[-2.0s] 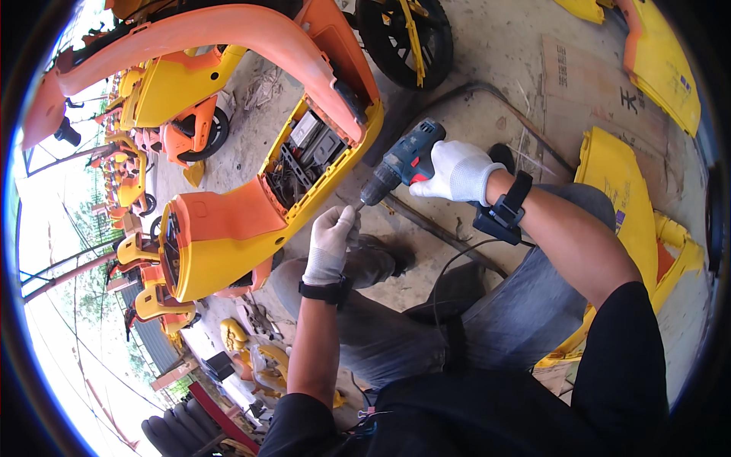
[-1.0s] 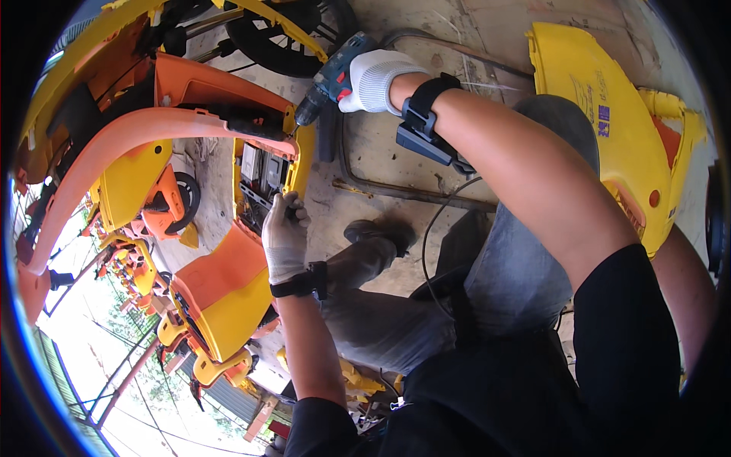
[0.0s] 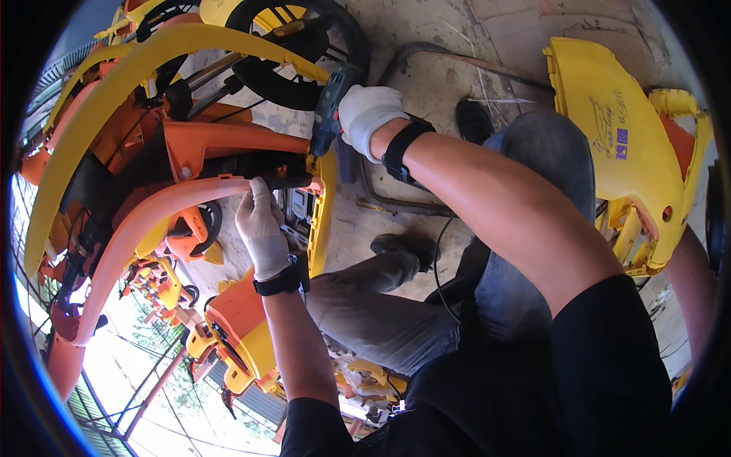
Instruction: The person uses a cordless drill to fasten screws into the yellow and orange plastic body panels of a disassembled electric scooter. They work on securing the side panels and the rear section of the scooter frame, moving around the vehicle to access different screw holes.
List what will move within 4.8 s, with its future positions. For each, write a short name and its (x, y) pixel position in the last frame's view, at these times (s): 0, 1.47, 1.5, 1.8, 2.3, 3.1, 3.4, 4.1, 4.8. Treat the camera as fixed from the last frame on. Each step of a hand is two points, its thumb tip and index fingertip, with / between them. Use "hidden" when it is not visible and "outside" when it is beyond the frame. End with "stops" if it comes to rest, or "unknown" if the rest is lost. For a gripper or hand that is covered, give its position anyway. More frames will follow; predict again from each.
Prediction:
blue cordless drill: (331, 105) (329, 109) (329, 109) (330, 109) (325, 109) (325, 108) (333, 113) (330, 115) (320, 88)
left hand: (255, 178)/(272, 198) (258, 175)/(269, 194) (258, 174)/(269, 193) (258, 175)/(268, 194) (255, 176)/(264, 194) (254, 178)/(265, 198) (255, 177)/(265, 197) (257, 174)/(266, 193) (294, 234)/(296, 216)
right hand: (351, 131)/(360, 113) (352, 115)/(357, 112) (352, 115)/(356, 112) (351, 117)/(357, 115) (349, 118)/(351, 117) (349, 119)/(351, 115) (354, 125)/(359, 123) (353, 129)/(359, 124) (345, 120)/(366, 88)

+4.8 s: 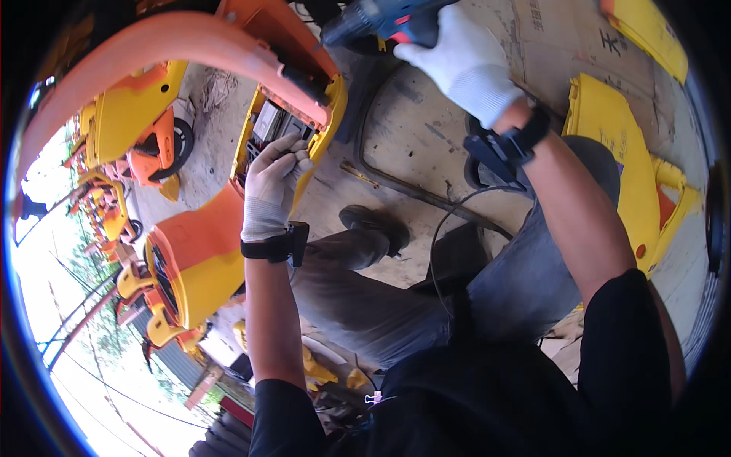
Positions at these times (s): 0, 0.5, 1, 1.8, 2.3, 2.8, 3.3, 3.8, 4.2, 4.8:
blue cordless drill: (394, 14) (398, 31) (359, 154) (333, 172) (341, 174) (366, 150) (351, 130) (358, 112) (358, 102) (353, 102)
left hand: (291, 153)/(297, 137) (279, 180)/(289, 178) (275, 181)/(284, 169) (257, 206)/(269, 211) (259, 205)/(273, 215) (284, 184)/(298, 193) (275, 162)/(301, 159) (304, 178)/(310, 162) (280, 196)/(284, 177) (268, 213)/(269, 190)
right hand: (406, 48)/(431, 34) (383, 104)/(366, 70) (365, 200)/(353, 176) (344, 212)/(333, 193) (350, 210)/(339, 193) (379, 185)/(371, 170) (363, 168)/(357, 150) (373, 150)/(365, 131) (372, 137)/(372, 125) (366, 133)/(373, 126)

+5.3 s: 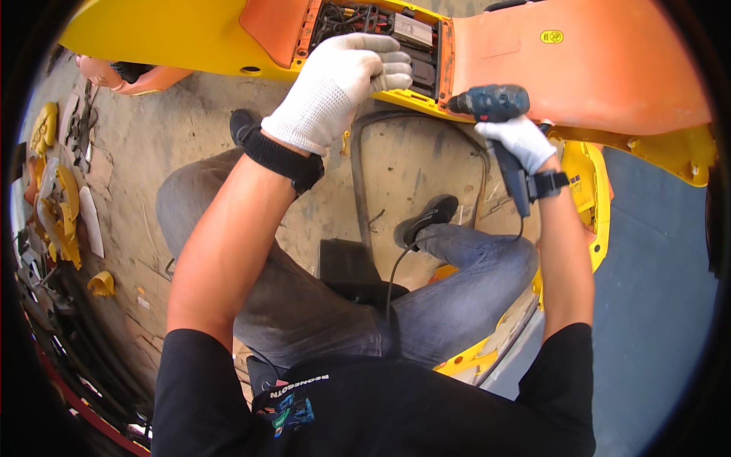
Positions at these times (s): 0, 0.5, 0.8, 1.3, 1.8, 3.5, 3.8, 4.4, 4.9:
blue cordless drill: (493, 103) (480, 79) (482, 82) (482, 86) (526, 75) hidden (491, 171) (486, 167) (480, 175)
left hand: (380, 61)/(397, 45) (368, 48)/(385, 32) (352, 49)/(370, 32) (348, 47)/(367, 33) (388, 48)/(393, 69) (402, 82)/(390, 114) (401, 79)/(391, 114) (405, 86)/(394, 118) (409, 104)/(385, 134)
right hand: (478, 126)/(485, 127) (485, 112)/(491, 113) (485, 117)/(493, 121) (492, 121)/(496, 120) (515, 106)/(512, 92) unknown

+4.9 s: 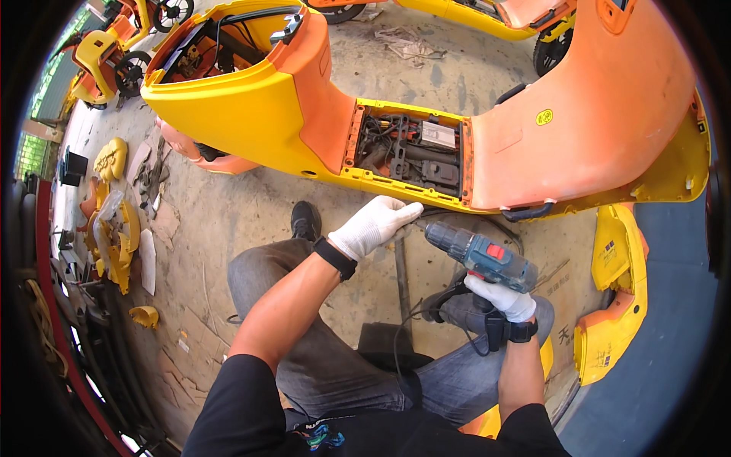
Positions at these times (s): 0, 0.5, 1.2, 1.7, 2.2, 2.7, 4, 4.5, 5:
blue cordless drill: (489, 258) (487, 249) (490, 229) (463, 115) (429, 93) (425, 89) (401, 75) (395, 85) (447, 82)
left hand: (423, 206)/(406, 231) (419, 198)/(411, 220) (391, 180)/(400, 193) (402, 192)/(416, 187) (384, 169)/(399, 166) (380, 159)/(395, 159) (371, 146)/(387, 149) (372, 145)/(388, 152) (367, 139)/(377, 142)
right hand: (468, 281)/(472, 267) (465, 276)/(462, 266) (470, 257)/(462, 246) (451, 138)/(449, 141) (420, 113)/(421, 116) (418, 108)/(420, 111) (408, 98)/(418, 99) (415, 81)/(409, 78) (439, 111)/(436, 100)

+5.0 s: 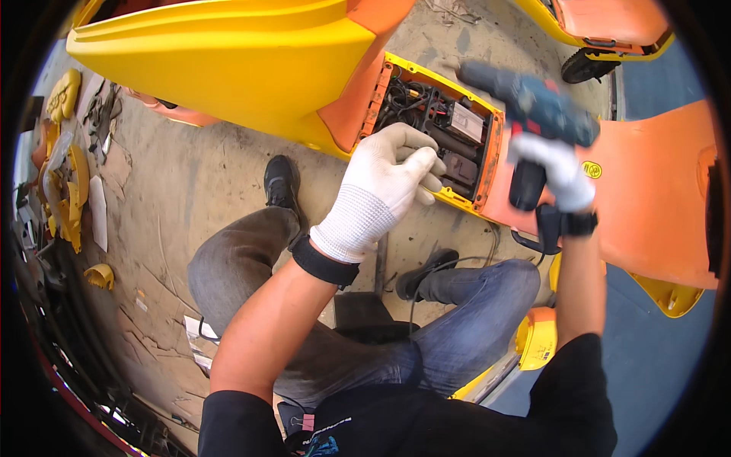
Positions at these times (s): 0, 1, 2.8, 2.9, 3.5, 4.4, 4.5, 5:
blue cordless drill: (539, 109) (541, 258) (473, 76) (471, 75) (463, 59) (445, 21) (446, 22) (494, 27)
left hand: (430, 148)/(432, 147) (472, 194)/(466, 209) (453, 193)/(443, 203) (452, 192)/(442, 201) (453, 183)/(444, 193) stops
right hand: (520, 139)/(513, 116) (511, 280)/(514, 260) (454, 98)/(452, 100) (452, 97)/(451, 98) (448, 84)/(449, 90) (446, 60)/(452, 64) (446, 60)/(453, 64) (487, 66)/(488, 65)

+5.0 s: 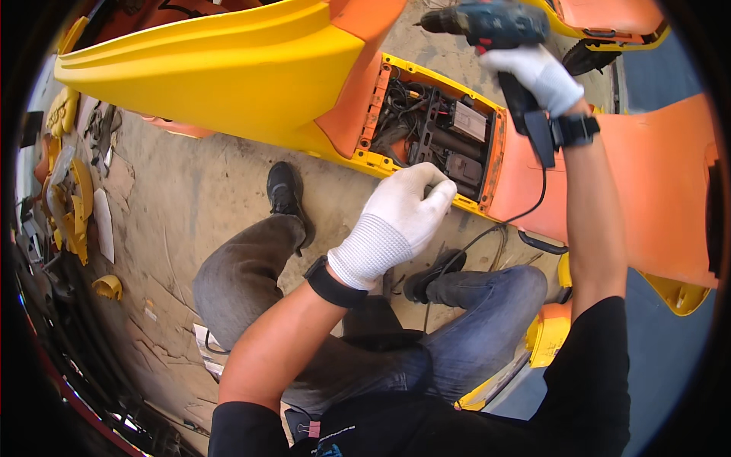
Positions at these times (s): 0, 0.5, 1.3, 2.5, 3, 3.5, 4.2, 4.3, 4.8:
blue cordless drill: (493, 23) (521, 217) (509, 246) (516, 245) (526, 244) (527, 256) (524, 255) (523, 251) (511, 246)
left hand: (454, 185)/(445, 196) (434, 158)/(428, 157) (378, 56)/(376, 52) (384, 54)/(383, 50) (458, 118)/(451, 114) (489, 199)/(473, 202) (473, 198)/(467, 204) (465, 193)/(462, 201) (453, 186)/(449, 186)
right hand: (488, 63)/(489, 62) (496, 233)/(496, 221) (492, 263)/(493, 255) (497, 261)/(497, 253) (502, 262)/(502, 249) (501, 278)/(501, 260) (495, 278)/(494, 259) (495, 274)/(493, 255) (484, 270)/(481, 251)

